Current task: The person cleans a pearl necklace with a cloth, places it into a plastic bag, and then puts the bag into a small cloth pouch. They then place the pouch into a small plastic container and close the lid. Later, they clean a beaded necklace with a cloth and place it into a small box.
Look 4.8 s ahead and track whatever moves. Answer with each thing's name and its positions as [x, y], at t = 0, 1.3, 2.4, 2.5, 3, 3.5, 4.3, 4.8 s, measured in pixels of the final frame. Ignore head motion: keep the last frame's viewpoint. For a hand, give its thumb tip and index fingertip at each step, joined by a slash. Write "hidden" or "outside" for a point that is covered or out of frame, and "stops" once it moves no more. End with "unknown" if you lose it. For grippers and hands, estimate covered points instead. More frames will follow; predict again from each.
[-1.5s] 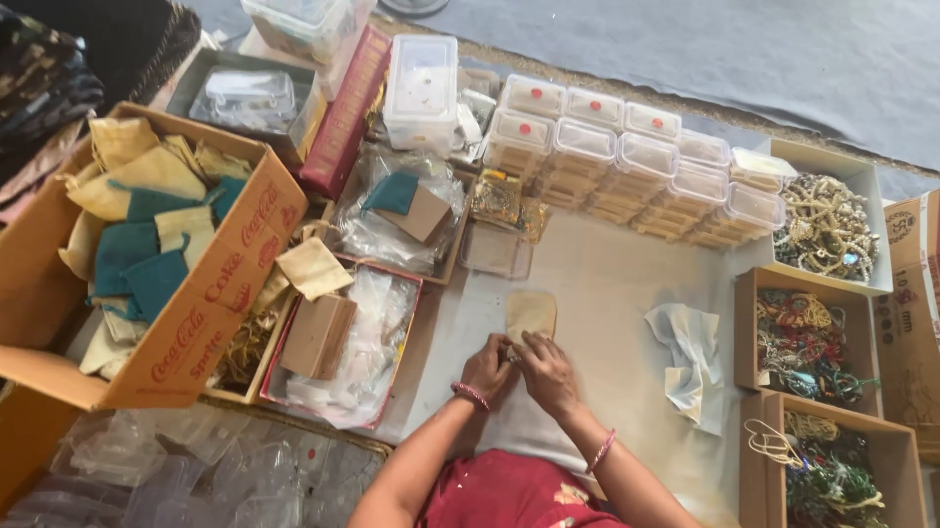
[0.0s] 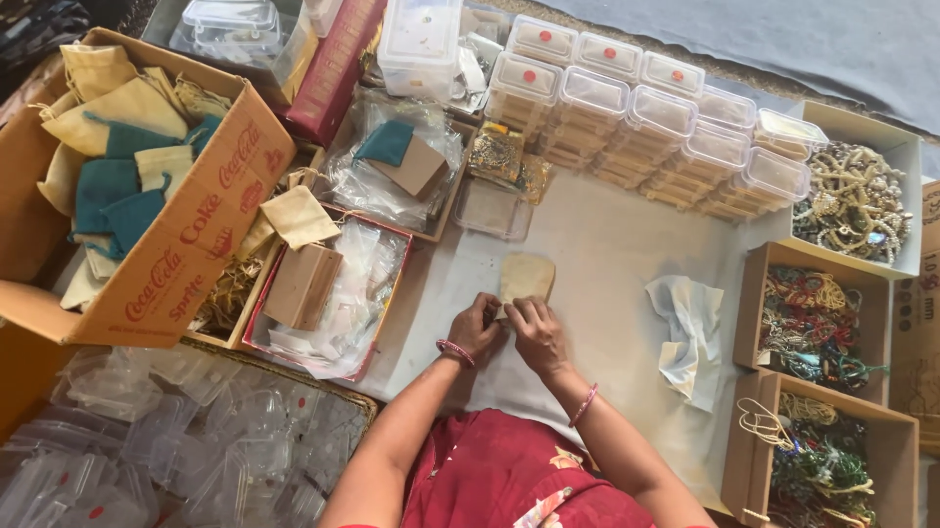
cream cloth pouch: [526, 280] [524, 265] [537, 264] [543, 264] [599, 309] [532, 306] [519, 313] [517, 303]
small clear plastic container with hinged lid: hidden hidden [253, 344] [386, 321] [509, 285] [500, 289] stops
left hand: [500, 321]/[495, 303] [387, 348]/[382, 342] [193, 404]/[176, 405] [326, 327]/[321, 316] [547, 315]/[544, 299] [528, 319]/[516, 296] [520, 331]/[510, 298] [528, 323]/[511, 301]
right hand: [516, 322]/[509, 305] [541, 309]/[531, 289] [527, 301]/[517, 286] [543, 299]/[537, 280] [624, 306]/[624, 298] [546, 320]/[552, 297] [524, 327]/[531, 296] [538, 318]/[529, 313]

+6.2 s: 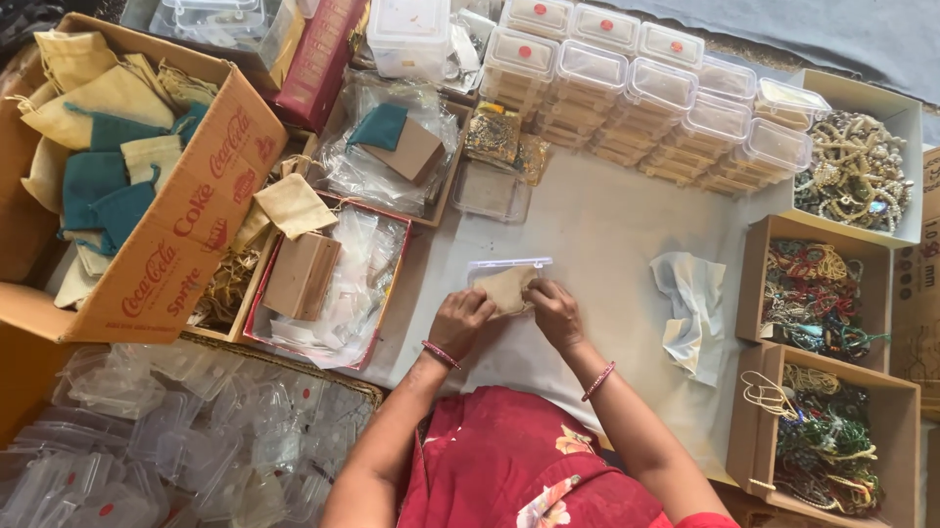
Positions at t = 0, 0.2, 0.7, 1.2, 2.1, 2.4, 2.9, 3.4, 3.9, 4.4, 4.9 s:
small clear plastic container with hinged lid: [505, 279] [515, 286] [520, 284] [520, 279] [516, 287] [520, 292] [524, 311] [525, 307] [500, 196] [497, 181] [490, 181]
left hand: [481, 313]/[489, 305] [487, 325]/[489, 306] [506, 313]/[498, 299] [518, 303]/[522, 287] [486, 314]/[499, 292] [494, 297]/[498, 276] [509, 310]/[510, 282] [514, 308]/[516, 275] [488, 213]/[504, 196] [492, 209]/[493, 180] [493, 203]/[489, 182]
right hand: [538, 298]/[528, 295] [537, 310]/[528, 298] [535, 298]/[529, 288] [532, 308]/[535, 294] [528, 328]/[536, 301] [540, 310]/[550, 279] [552, 317]/[556, 278] [553, 317]/[550, 289] [527, 228]/[529, 208] [537, 159]/[553, 153] [524, 159]/[525, 162]

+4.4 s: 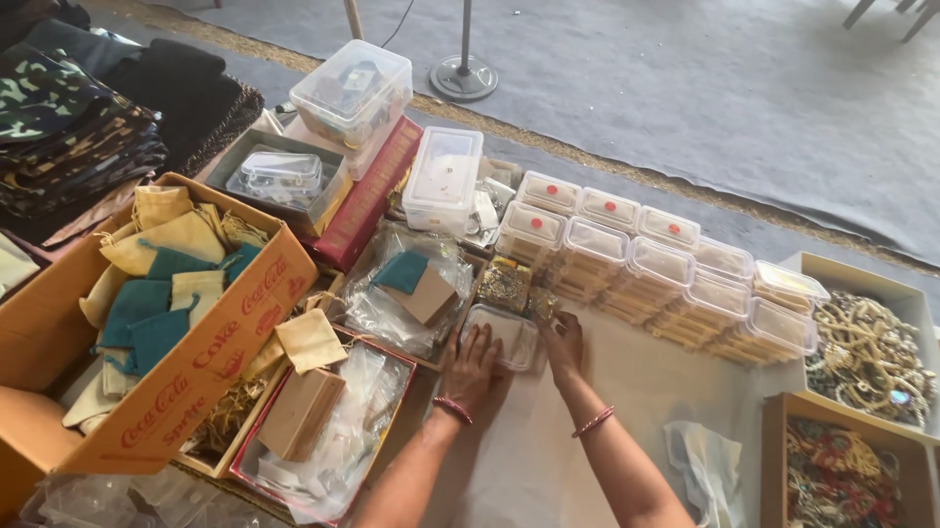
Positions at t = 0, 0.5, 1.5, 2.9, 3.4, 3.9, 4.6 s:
small clear plastic container with hinged lid: [501, 337] [495, 337] [493, 340] [519, 286] stops
bunch of patterned gold foil packets: [505, 285] [505, 285] [505, 285] [505, 285] [646, 370] [608, 356] [608, 356]
bunch of gold foil packets with plain back: hidden hidden [506, 296] [593, 333] [623, 353] [533, 367] [490, 333]
left hand: [495, 365]/[497, 337] [495, 359]/[492, 339] [505, 367]/[464, 362] [505, 372]/[505, 366] [606, 364]/[617, 333] [504, 353]/[514, 351] [471, 355]/[474, 357]
right hand: [542, 318]/[558, 311] [530, 312]/[532, 315] [525, 308]/[536, 304] [620, 339]/[624, 322] [634, 378]/[651, 348] [649, 354]/[655, 335] [511, 340]/[499, 331]

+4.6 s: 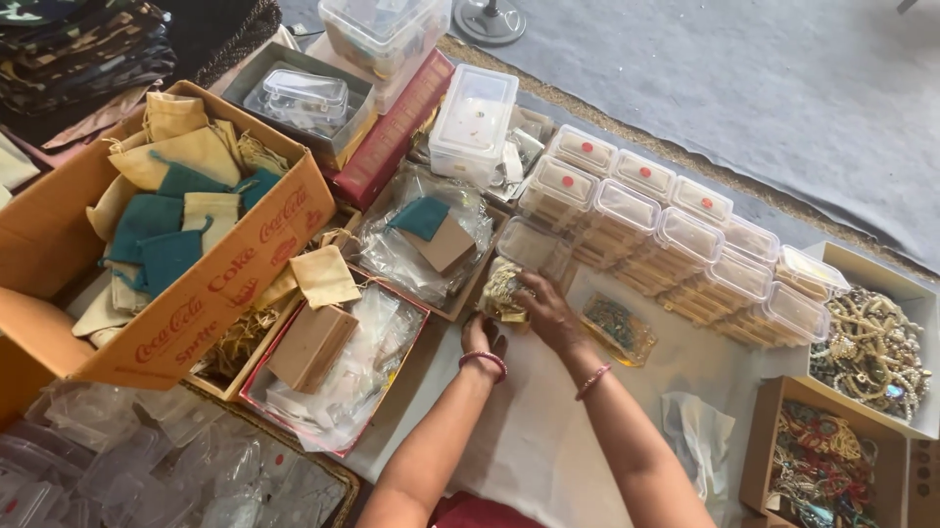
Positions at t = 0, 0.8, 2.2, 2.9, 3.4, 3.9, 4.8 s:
bunch of patterned gold foil packets: [617, 326] [594, 296] [505, 281] [520, 282] stops
left hand: [479, 311]/[482, 313] [501, 308]/[478, 295] [482, 351]/[483, 340] [315, 346]/[320, 333] [447, 370]/[455, 356] [527, 385]/[530, 373] [679, 454]/[677, 428]
right hand: [527, 302]/[517, 292] [598, 306]/[601, 296] [508, 343]/[509, 312] [641, 442]/[661, 425] outside [827, 462]/[827, 459] [870, 461]/[862, 445]

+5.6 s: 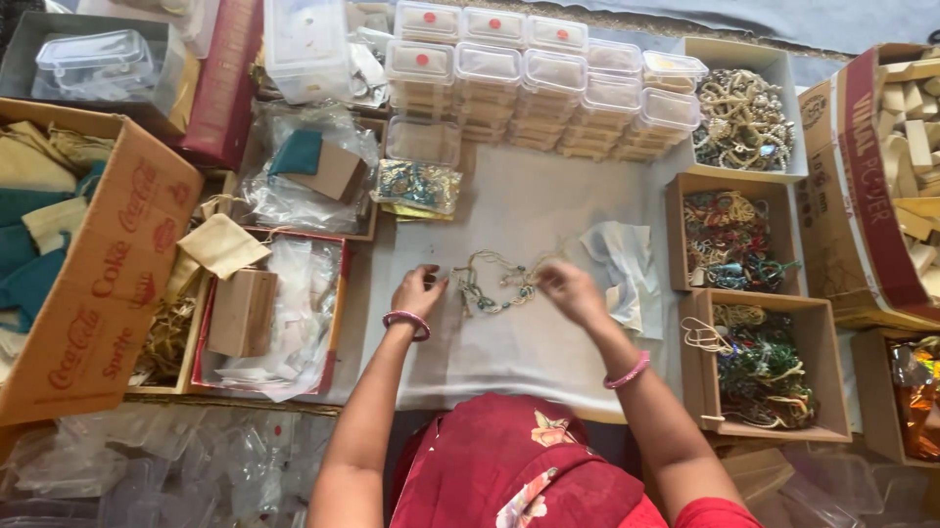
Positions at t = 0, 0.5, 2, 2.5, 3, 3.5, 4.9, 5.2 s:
pearl necklace with blue beads: [496, 283] [491, 299] [468, 312] [485, 283] [464, 284] [500, 270] [523, 274] [517, 274]
white cleaning cloth: [623, 271] [623, 271] [547, 248] [568, 255] [536, 269] [535, 265] [609, 233] [515, 257]
left hand: [446, 279]/[434, 266] [456, 315]/[477, 285] [422, 279]/[417, 278] [428, 292]/[413, 293] [416, 274]/[406, 278] [442, 290]/[431, 279] [420, 278]/[406, 283] [420, 279]/[404, 283]
right hand: [536, 285]/[540, 275] [518, 291]/[509, 276] [561, 285]/[540, 266] [569, 268]/[552, 256] [547, 289]/[523, 272] [554, 285]/[532, 260] [626, 272]/[621, 242] [519, 286]/[500, 266]

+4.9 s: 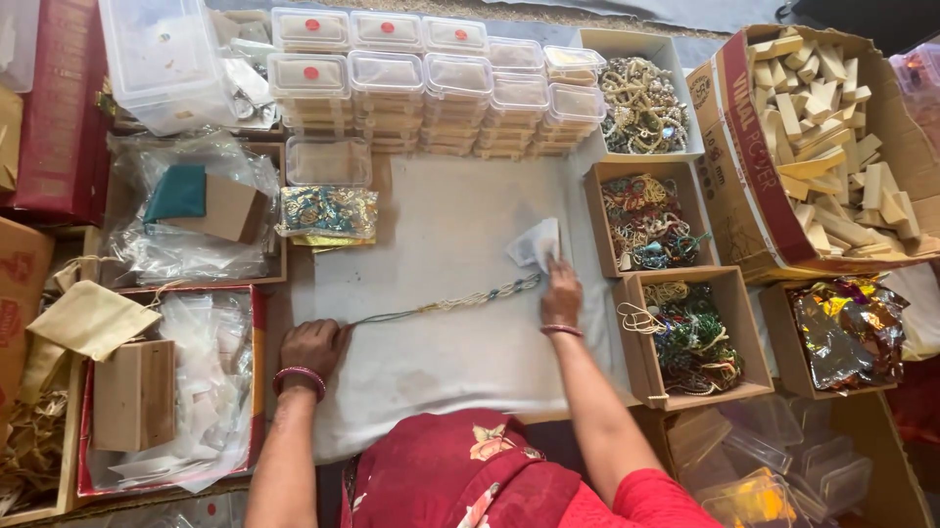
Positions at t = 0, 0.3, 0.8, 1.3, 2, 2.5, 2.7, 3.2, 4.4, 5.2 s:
pearl necklace with blue beads: [458, 302] [453, 306] [452, 306] [454, 302] [460, 317] [410, 321] [423, 309] [412, 303] [421, 319] [393, 316]
white cleaning cloth: [538, 246] [447, 295] [451, 290] [577, 272] [573, 289] stops
left hand: [348, 328]/[333, 335] [348, 329]/[331, 337] [353, 332]/[333, 337] [358, 336]/[332, 344] [403, 314]/[411, 316] [395, 297]/[398, 291] [410, 303]/[421, 310] [419, 312]/[417, 306] [414, 304]/[419, 311] [395, 305]/[404, 298]
right hand: [559, 280]/[550, 252] [457, 318]/[433, 301] [468, 315]/[448, 293] [542, 272]/[539, 237] [415, 315]/[417, 319] [412, 332]/[415, 330] [429, 295]/[431, 307] [414, 326]/[415, 318] [428, 311]/[419, 304] [407, 354]/[396, 340]

